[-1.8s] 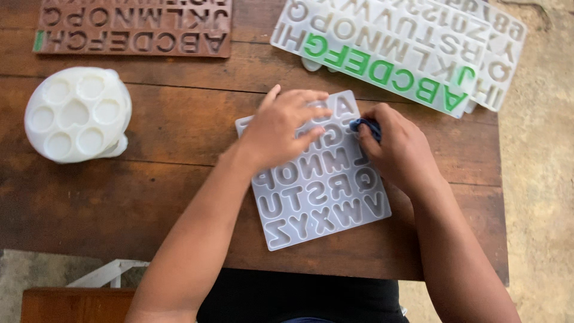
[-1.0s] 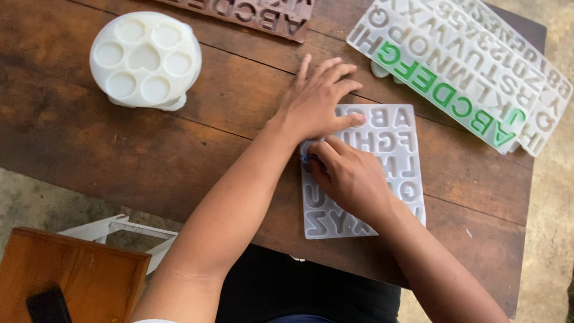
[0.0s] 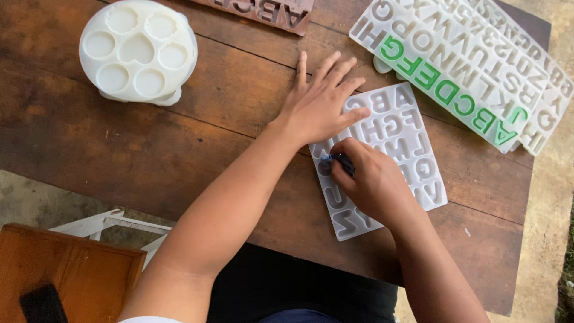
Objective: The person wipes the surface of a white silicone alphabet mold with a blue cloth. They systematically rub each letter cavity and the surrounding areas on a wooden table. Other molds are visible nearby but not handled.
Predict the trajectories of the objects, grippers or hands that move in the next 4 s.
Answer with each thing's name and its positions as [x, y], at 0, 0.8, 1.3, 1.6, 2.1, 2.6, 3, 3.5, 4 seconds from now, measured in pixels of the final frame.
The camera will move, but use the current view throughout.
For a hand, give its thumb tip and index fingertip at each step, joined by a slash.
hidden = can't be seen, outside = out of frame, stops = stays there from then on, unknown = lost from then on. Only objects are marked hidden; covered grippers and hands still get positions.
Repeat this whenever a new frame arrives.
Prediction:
square white silicone alphabet mold: [376, 161] [381, 161] [381, 162] [382, 163] [382, 158] [387, 155] stops
small blue cloth: [339, 161] [350, 170] [342, 170] [336, 173] [387, 153] [373, 152] [353, 155] [366, 170] [382, 147]
left hand: [370, 111]/[362, 80] [334, 146]/[341, 81] [335, 147]/[342, 81] [335, 147]/[342, 82] [336, 145]/[343, 81] [358, 140]/[369, 97] [354, 138]/[368, 97] [356, 139]/[369, 96] [358, 142]/[369, 96]
right hand: [336, 166]/[337, 159] [347, 176]/[351, 169] [342, 174]/[342, 168] [336, 178]/[340, 171] [382, 158]/[383, 150] [369, 154]/[371, 148] [358, 157]/[358, 154] [369, 174]/[364, 169] [381, 150]/[381, 144]

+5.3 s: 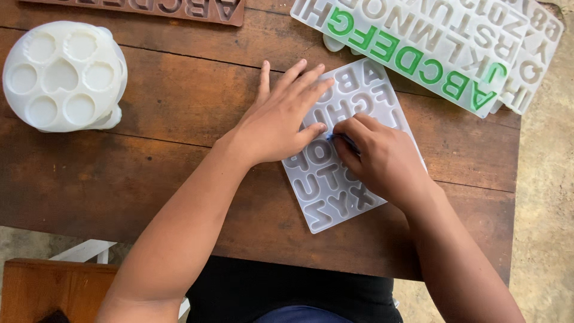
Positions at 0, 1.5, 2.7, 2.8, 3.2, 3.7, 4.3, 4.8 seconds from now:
small blue cloth: [342, 139] [352, 135] [385, 131] [367, 130] [345, 143] [351, 137] [388, 124] [359, 135]
left hand: [325, 126]/[332, 81] [334, 135]/[333, 92] [327, 136]/[328, 95] [328, 136]/[328, 92] [331, 127]/[326, 100] [332, 130]/[326, 102] [332, 129]/[327, 100] [348, 147]/[352, 102]
right hand: [338, 143]/[340, 137] [351, 139]/[355, 132] [379, 139]/[379, 134] [362, 137]/[364, 127] [352, 149]/[344, 141] [345, 143]/[355, 136] [385, 132]/[388, 123] [354, 140]/[359, 131]

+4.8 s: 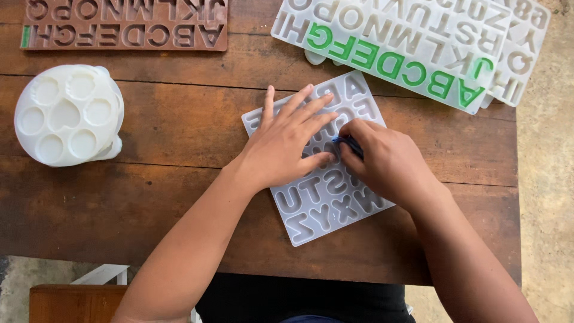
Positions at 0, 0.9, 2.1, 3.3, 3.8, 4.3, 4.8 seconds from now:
square white silicone alphabet mold: [327, 157] [328, 161] [326, 164] [317, 158] [312, 156] stops
small blue cloth: [347, 143] [362, 157] [368, 147] [392, 135] [373, 133] [377, 149] [364, 151]
left hand: [335, 157]/[336, 112] [329, 156]/[339, 117] [325, 160]/[339, 122] [317, 154]/[330, 119] [350, 158]/[350, 127] [344, 145]/[352, 125] [345, 147]/[351, 124]
right hand: [342, 149]/[347, 139] [355, 166]/[352, 163] [363, 154]/[360, 150] [386, 147]/[389, 136] [370, 140]/[377, 131] [373, 156]/[373, 152] [362, 157]/[366, 149]

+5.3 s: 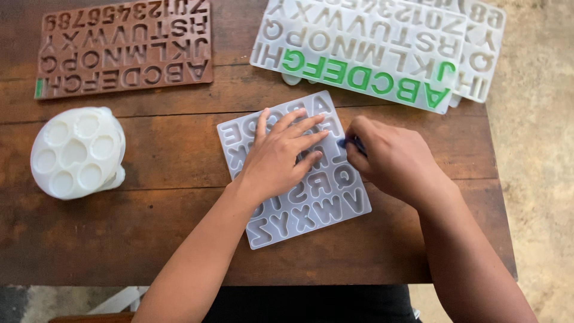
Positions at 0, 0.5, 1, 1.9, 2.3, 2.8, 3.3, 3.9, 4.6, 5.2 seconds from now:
square white silicone alphabet mold: [294, 169] [298, 166] [305, 160] [302, 160] [302, 160] [303, 160] [306, 158] [302, 155] [307, 150] [308, 149]
small blue cloth: [352, 144] [305, 171] [260, 198] [263, 217] [262, 204] [286, 209] [280, 208] [285, 200] [284, 191] [334, 122]
left hand: [321, 155]/[325, 136] [270, 128]/[277, 107] [282, 142]/[285, 125] [281, 142]/[283, 125] [281, 143]/[283, 125] [280, 142]/[285, 123] [272, 191]/[253, 114] [275, 201]/[254, 110] [277, 198]/[254, 109] [271, 186]/[269, 109]
right hand: [349, 151]/[357, 139] [301, 182]/[299, 166] [268, 201]/[265, 191] [269, 214]/[274, 214] [270, 208]/[266, 201] [283, 214]/[282, 211] [280, 213]/[276, 205] [290, 205]/[296, 201] [291, 199]/[288, 187] [327, 128]/[328, 114]

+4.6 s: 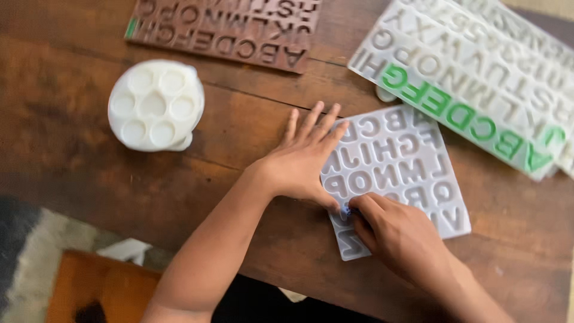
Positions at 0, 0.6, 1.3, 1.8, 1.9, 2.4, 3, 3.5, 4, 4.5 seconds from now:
small blue cloth: [349, 211] [428, 161] [384, 188] [364, 197] [366, 195] [370, 194] [368, 197] [368, 200] [384, 218] [411, 195]
left hand: [341, 216]/[346, 119] [341, 203]/[366, 126] [372, 102]/[359, 91] [385, 133]/[386, 120] [389, 139]/[386, 124] [391, 151]/[389, 128] [392, 157]/[393, 126] [393, 156]/[393, 125] [393, 155]/[392, 127] [384, 188]/[400, 152]
right hand: [354, 221]/[355, 209] [418, 165]/[425, 151] [379, 195]/[385, 181] [361, 201]/[367, 190] [362, 199]/[369, 188] [368, 202]/[375, 188] [365, 203]/[371, 193] [368, 208]/[376, 201] [379, 223]/[381, 213] [407, 202]/[410, 193]

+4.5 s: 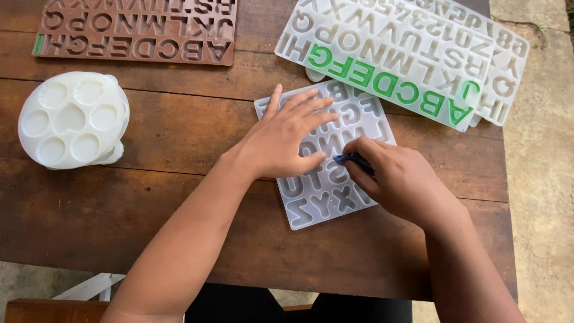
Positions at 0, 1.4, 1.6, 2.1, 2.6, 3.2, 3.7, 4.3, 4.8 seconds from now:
small blue cloth: [352, 160] [356, 163] [352, 164] [339, 174] [355, 164] [344, 176] [357, 174] [375, 153] [360, 158]
left hand: [327, 158]/[335, 120] [322, 166]/[326, 121] [324, 165]/[326, 121] [334, 170]/[329, 121] [333, 169]/[331, 122] [333, 168]/[331, 123] [337, 171]/[331, 122] [338, 154]/[333, 118] [349, 149]/[345, 105]
right hand: [350, 167]/[352, 158] [349, 165]/[350, 162] [348, 170]/[352, 159] [337, 180]/[345, 175] [348, 171]/[348, 160] [338, 180]/[340, 176] [351, 179]/[359, 176] [371, 161]/[373, 152] [360, 165]/[362, 158]

